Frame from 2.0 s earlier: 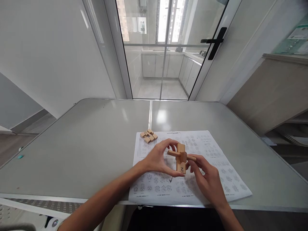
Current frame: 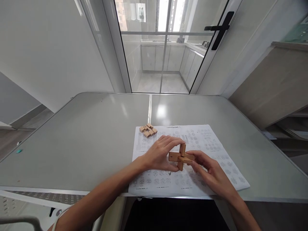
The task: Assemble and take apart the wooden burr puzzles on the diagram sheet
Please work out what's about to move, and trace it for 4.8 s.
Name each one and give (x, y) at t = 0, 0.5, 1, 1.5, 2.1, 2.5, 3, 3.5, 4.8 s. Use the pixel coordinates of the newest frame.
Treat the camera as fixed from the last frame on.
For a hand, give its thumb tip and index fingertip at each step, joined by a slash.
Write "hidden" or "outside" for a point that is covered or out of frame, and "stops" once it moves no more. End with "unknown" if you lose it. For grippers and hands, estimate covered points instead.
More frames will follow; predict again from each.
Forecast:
wooden slat with closed slot: (180, 157) (179, 155) (180, 155) (182, 156) (185, 159) (186, 155) (185, 158) (185, 162) (183, 163)
notched wooden slat marked 2: (185, 160) (183, 154) (184, 154) (186, 155) (191, 160) (192, 156) (191, 159) (192, 166) (191, 167)
notched wooden slat marked 3: (182, 157) (181, 156) (182, 156) (183, 157) (187, 161) (188, 157) (187, 160) (187, 163) (185, 161)
left hand: (180, 168)/(187, 145) (185, 173)/(183, 146) (186, 173)/(182, 147) (185, 174)/(184, 148) (180, 163)/(186, 146) (184, 177)/(191, 143) (188, 177)/(189, 144) (188, 182)/(189, 150) (186, 177)/(187, 148)
right hand: (191, 161)/(186, 155) (190, 157)/(184, 152) (189, 157)/(184, 153) (191, 158)/(185, 153) (194, 160)/(188, 154) (196, 159)/(191, 151) (195, 160)/(190, 154) (195, 164)/(191, 157) (197, 169)/(190, 165)

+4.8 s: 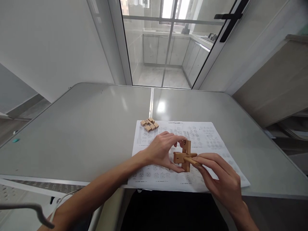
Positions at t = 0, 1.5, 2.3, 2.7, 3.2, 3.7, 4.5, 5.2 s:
wooden slat with closed slot: (184, 158) (178, 140) (179, 145) (180, 150) (183, 148) (175, 159) (204, 145) (194, 143)
notched wooden slat marked 2: (193, 162) (198, 146) (188, 146) stops
notched wooden slat marked 3: (186, 156) (177, 139) (178, 141) (176, 138) (177, 135) (173, 145) (173, 145) (177, 151)
left hand: (186, 172)/(188, 143) (179, 152)/(175, 128) (179, 156)/(177, 131) (178, 153)/(175, 128) (180, 151)/(178, 123) (175, 132)/(178, 134) (176, 140)/(180, 134) (180, 150)/(180, 150)
right hand: (198, 164)/(192, 160) (203, 152)/(202, 146) (188, 148)/(184, 146) (188, 152)/(183, 149) (191, 149)/(187, 149) (186, 160)/(182, 158) (212, 145)/(212, 146) (202, 147)/(197, 143)

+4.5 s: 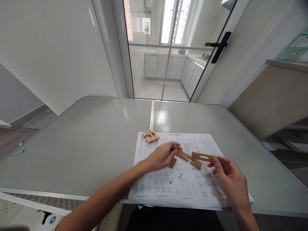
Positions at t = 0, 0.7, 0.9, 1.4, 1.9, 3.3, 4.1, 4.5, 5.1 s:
wooden slat with closed slot: (205, 157) (196, 155) (194, 156) (190, 159) (183, 154) (175, 141) (172, 136) stops
notched wooden slat marked 2: (191, 160) (191, 160) (191, 160) (184, 161) (177, 158) (171, 142) (168, 137) stops
notched wooden slat marked 3: (175, 157) (179, 164) (179, 165) (173, 160) (170, 160) (163, 139) (161, 137) stops
left hand: (178, 152)/(181, 146) (182, 162)/(182, 162) (182, 163)/(181, 158) (162, 135)/(160, 130) (162, 139)/(160, 128) (160, 141)/(162, 131) (162, 142)/(161, 130) (168, 147)/(163, 130) (166, 144)/(161, 130)
right hand: (213, 158)/(213, 159) (203, 159)/(199, 156) (200, 161)/(196, 156) (189, 169)/(188, 155) (174, 168)/(169, 153) (176, 153)/(172, 137) (171, 145)/(169, 132) stops

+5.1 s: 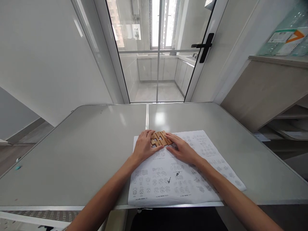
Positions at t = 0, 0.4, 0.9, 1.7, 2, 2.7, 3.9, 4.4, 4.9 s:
wooden slat with closed slot: (167, 137) (166, 138) (166, 138) (166, 139) (166, 138) (166, 139) (171, 137) (164, 144) (164, 142)
left hand: (162, 147)/(157, 133) (163, 148)/(157, 133) (162, 147)/(155, 131) (163, 148)/(156, 133) (162, 148)/(156, 133) (162, 147)/(157, 133) (164, 147)/(157, 130) (167, 151)/(161, 133) (168, 151)/(164, 138)
right hand: (168, 147)/(164, 135) (168, 147)/(163, 136) (168, 147)/(163, 136) (168, 145)/(164, 136) (168, 145)/(164, 136) (168, 145)/(164, 136) (172, 140)/(171, 139) (169, 143)/(164, 145) (169, 141)/(169, 146)

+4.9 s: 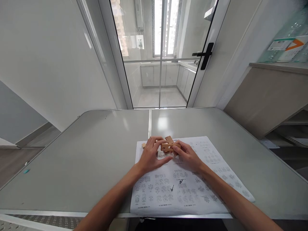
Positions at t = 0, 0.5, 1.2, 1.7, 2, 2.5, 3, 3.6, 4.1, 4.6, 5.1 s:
wooden slat with closed slot: (168, 148) (168, 145) (164, 137) (164, 137) (165, 138) (168, 140) stops
left hand: (172, 157)/(168, 143) (168, 148)/(170, 151) (164, 142)/(167, 136) (164, 144)/(168, 135) (163, 146)/(168, 135) (163, 149)/(169, 136) (163, 148)/(169, 136) (163, 148)/(170, 136) stops

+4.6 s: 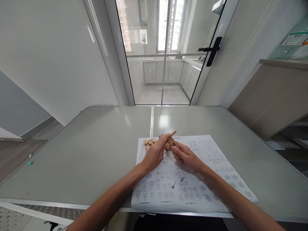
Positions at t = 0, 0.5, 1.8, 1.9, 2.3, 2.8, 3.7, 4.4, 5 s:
wooden slat with closed slot: (170, 137) (170, 137) (172, 141) (173, 141) (173, 141) (173, 140) (171, 141) (157, 135) (156, 136)
notched wooden slat marked 2: (172, 142) (172, 143) (173, 145) (173, 145) (175, 146) (174, 145) (178, 146) (159, 140) (158, 143)
notched wooden slat marked 3: (167, 146) (167, 146) (167, 146) (167, 146) (167, 146) (167, 146) (167, 146) (167, 146) (164, 140)
left hand: (165, 145)/(173, 133) (166, 144)/(173, 133) (169, 147)/(175, 138) (169, 147)/(175, 138) (169, 148)/(175, 138) (169, 147)/(175, 137) (171, 149)/(166, 131) (153, 130)/(160, 139) (153, 129)/(159, 141)
right hand: (172, 146)/(175, 153) (171, 146)/(174, 153) (169, 148)/(175, 154) (170, 148)/(175, 154) (170, 149)/(176, 155) (170, 149)/(174, 155) (180, 145)/(186, 153) (175, 142)/(175, 151) (167, 144)/(169, 145)

